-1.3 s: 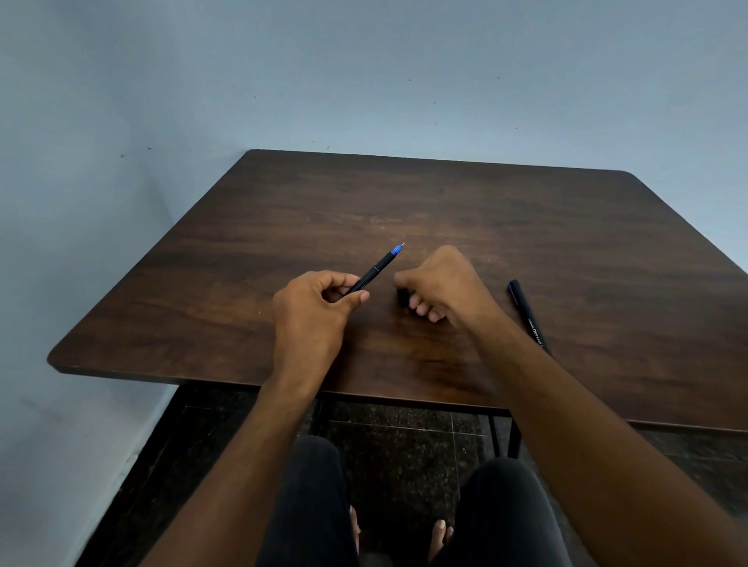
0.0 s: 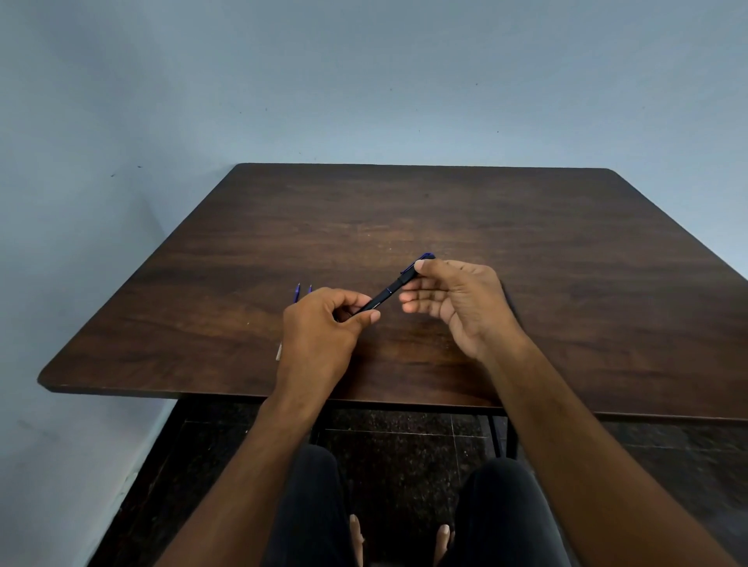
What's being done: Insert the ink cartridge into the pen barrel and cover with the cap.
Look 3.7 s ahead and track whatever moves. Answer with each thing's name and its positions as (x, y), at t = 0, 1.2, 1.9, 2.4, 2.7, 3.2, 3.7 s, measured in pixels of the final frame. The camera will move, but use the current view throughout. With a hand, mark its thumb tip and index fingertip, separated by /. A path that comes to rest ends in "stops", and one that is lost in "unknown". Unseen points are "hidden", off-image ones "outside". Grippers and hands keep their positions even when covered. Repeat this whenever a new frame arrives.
black pen barrel with blue tip: (374, 303) (381, 308) (427, 311) (504, 335) stops
black pen cap: (415, 268) (411, 280) (435, 267) (498, 278) (495, 286) stops
left hand: (377, 312)/(370, 298) (382, 312)/(384, 300) (428, 313)/(432, 313) (468, 294)/(472, 290) (484, 292)/(486, 288) (487, 293)/(492, 294) (490, 296)/(490, 292)
right hand: (415, 267)/(409, 275) (405, 284)/(396, 295) (421, 285)/(434, 275) (492, 292)/(501, 298) (494, 299)/(500, 306) (494, 300)/(495, 299) (494, 297)/(494, 297)

